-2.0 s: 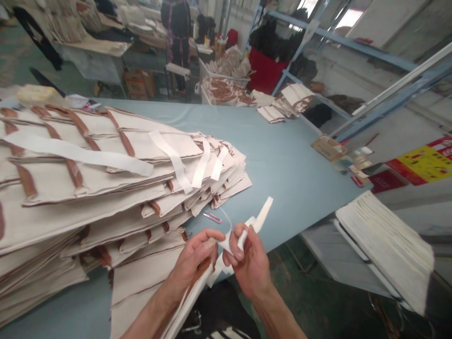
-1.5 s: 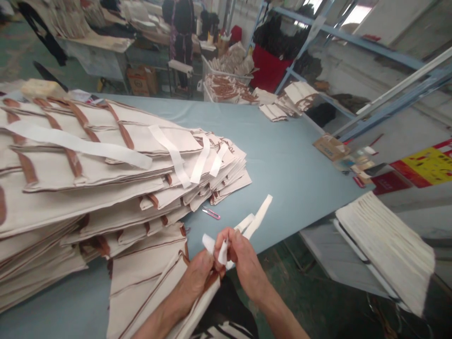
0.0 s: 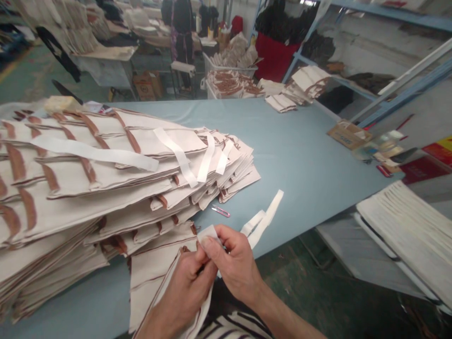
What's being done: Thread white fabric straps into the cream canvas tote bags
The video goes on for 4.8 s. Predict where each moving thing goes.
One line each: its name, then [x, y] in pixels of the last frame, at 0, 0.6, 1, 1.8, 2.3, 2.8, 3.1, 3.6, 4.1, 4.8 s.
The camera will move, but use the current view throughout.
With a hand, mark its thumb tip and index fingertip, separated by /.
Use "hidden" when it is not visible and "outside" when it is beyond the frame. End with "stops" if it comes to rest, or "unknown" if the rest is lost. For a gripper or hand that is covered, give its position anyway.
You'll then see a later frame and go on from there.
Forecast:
cream canvas tote bag with brown lining: [187, 297] [128, 292] [136, 285] [185, 235] [192, 227] [175, 260] [168, 270] [156, 278] [160, 279] [162, 279]
white fabric strap: [209, 235] [220, 225] [232, 247] hidden hidden hidden [197, 251] [175, 256] [175, 256] [180, 249]
left hand: [222, 256]/[222, 275] [114, 212]/[115, 226] [78, 182]/[87, 197] [137, 195]/[130, 186] [153, 237]/[160, 228] [125, 264]/[141, 264] [147, 257]/[157, 261] [154, 256]/[168, 259] [142, 251]/[162, 263] [163, 254]/[162, 261]
right hand: [201, 237]/[201, 252] [215, 218]/[218, 235] [223, 239]/[222, 257] [220, 208]/[220, 216] [239, 211]/[240, 224] [223, 238]/[229, 253] [196, 237]/[196, 257] [167, 250]/[171, 259] [167, 252]/[171, 256] [166, 251]/[171, 254]

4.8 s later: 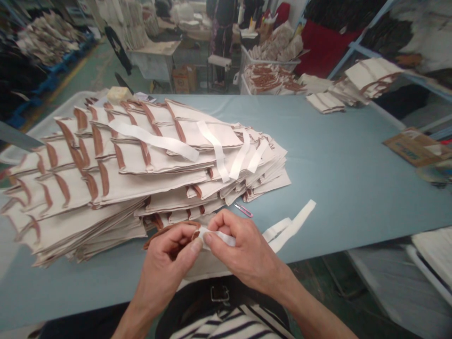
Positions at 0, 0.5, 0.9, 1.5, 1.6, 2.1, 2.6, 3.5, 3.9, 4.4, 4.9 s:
cream canvas tote bag with brown lining: [201, 261] [200, 261] [202, 259] [202, 253] [203, 256] [200, 257] [198, 257] [218, 275] [211, 266] [215, 270] [199, 259]
white fabric strap: [218, 237] [218, 237] [218, 238] [221, 258] [221, 263] [220, 267] [217, 269] [227, 292] [214, 275] [225, 278] [213, 269]
left hand: [203, 238]/[200, 244] [203, 236]/[202, 245] [198, 236]/[200, 249] [206, 241]/[210, 253] [205, 243]/[211, 253] [201, 247]/[207, 259] [200, 250]/[202, 261] [210, 263]/[214, 283] [201, 249]/[197, 266] [214, 273]/[217, 275] [207, 251]/[202, 273]
right hand: [206, 236]/[210, 240] [207, 236]/[212, 240] [209, 236]/[213, 234] [199, 240]/[216, 243] [197, 242]/[219, 245] [200, 241]/[216, 248] [202, 236]/[216, 247] [198, 266]/[225, 257] [199, 250]/[223, 250] [203, 256]/[223, 252] [216, 243]/[220, 243]

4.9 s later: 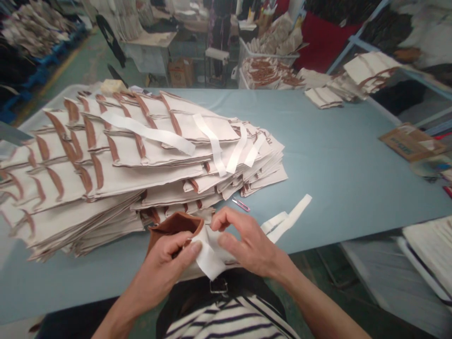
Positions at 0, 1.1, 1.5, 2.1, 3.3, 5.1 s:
white fabric strap: [208, 259] [207, 247] [208, 238] [216, 248] [211, 248] hidden
left hand: [203, 242]/[198, 264] [201, 236]/[199, 254] [197, 231]/[192, 252] [191, 232]/[190, 254] [200, 228]/[200, 255] [223, 250]/[224, 265]
right hand: [211, 234]/[215, 234] [213, 259]/[212, 254] [222, 242]/[219, 249] [231, 244]/[228, 240] [215, 252]/[218, 249] [208, 265]/[211, 261]

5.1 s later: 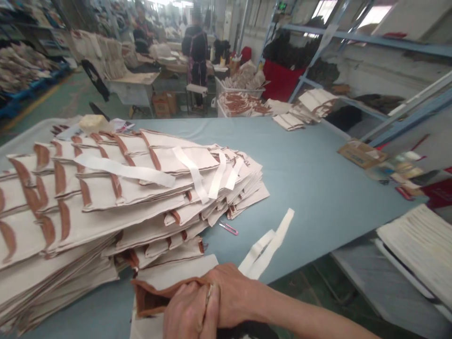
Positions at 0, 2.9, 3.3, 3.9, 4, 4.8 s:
cream canvas tote bag with brown lining: [180, 297] [206, 268] [205, 275] [200, 281] [200, 281] [191, 274]
white fabric strap: [234, 172] [220, 263] [219, 270] [214, 269] [213, 269] [203, 271]
left hand: [210, 291]/[212, 310] [219, 251]/[225, 260] [215, 255]/[220, 272] [213, 261]/[215, 268] [212, 261]/[214, 267] [212, 289]/[194, 283]

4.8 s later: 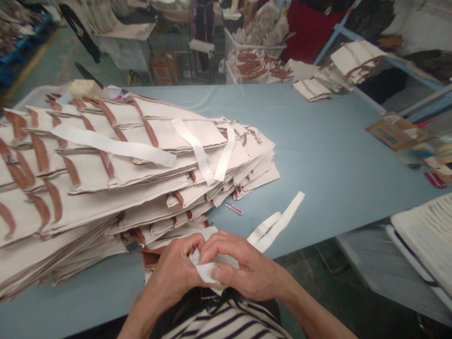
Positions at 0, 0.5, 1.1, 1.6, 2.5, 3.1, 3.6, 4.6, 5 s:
cream canvas tote bag with brown lining: [194, 261] [202, 254] [188, 259] [190, 253] [209, 317] [181, 312] [179, 301] [175, 298] [180, 303]
white fabric strap: [206, 271] [230, 278] [200, 249] [183, 266] [221, 329] [210, 323] [207, 320] [205, 331] [207, 332]
left hand: [216, 272]/[198, 266] [205, 269]/[200, 253] [160, 242]/[195, 227] [177, 251]/[179, 257] [213, 288]/[210, 316] [190, 267]/[189, 295] [187, 274]/[179, 309] [183, 295]/[189, 312] [192, 286]/[184, 311]
right hand: [207, 272]/[205, 275] [229, 251]/[233, 254] [217, 263]/[218, 278] [199, 277]/[201, 293] [202, 264]/[208, 272] [189, 257]/[199, 262] [185, 252]/[191, 261] [186, 261]/[190, 270] [189, 257]/[195, 264]

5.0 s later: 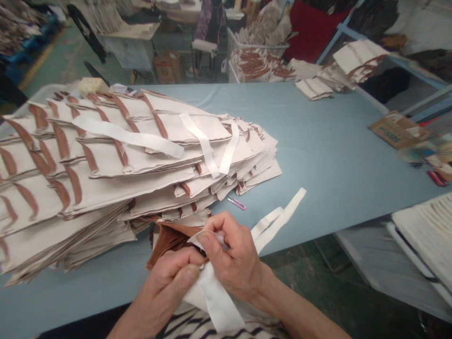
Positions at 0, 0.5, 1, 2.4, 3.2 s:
cream canvas tote bag with brown lining: [192, 273] [192, 267] [188, 256] [203, 267] [202, 260]
white fabric strap: [217, 297] [218, 296] [217, 299] [236, 292] [248, 272]
left hand: [203, 259]/[194, 285] [199, 260]/[190, 286] [198, 259]/[189, 292] [212, 260]/[208, 287] [231, 275]/[221, 280]
right hand: [200, 233]/[205, 241] [199, 233]/[205, 241] [201, 238]/[202, 245] [205, 233]/[208, 241] [232, 217]/[232, 226]

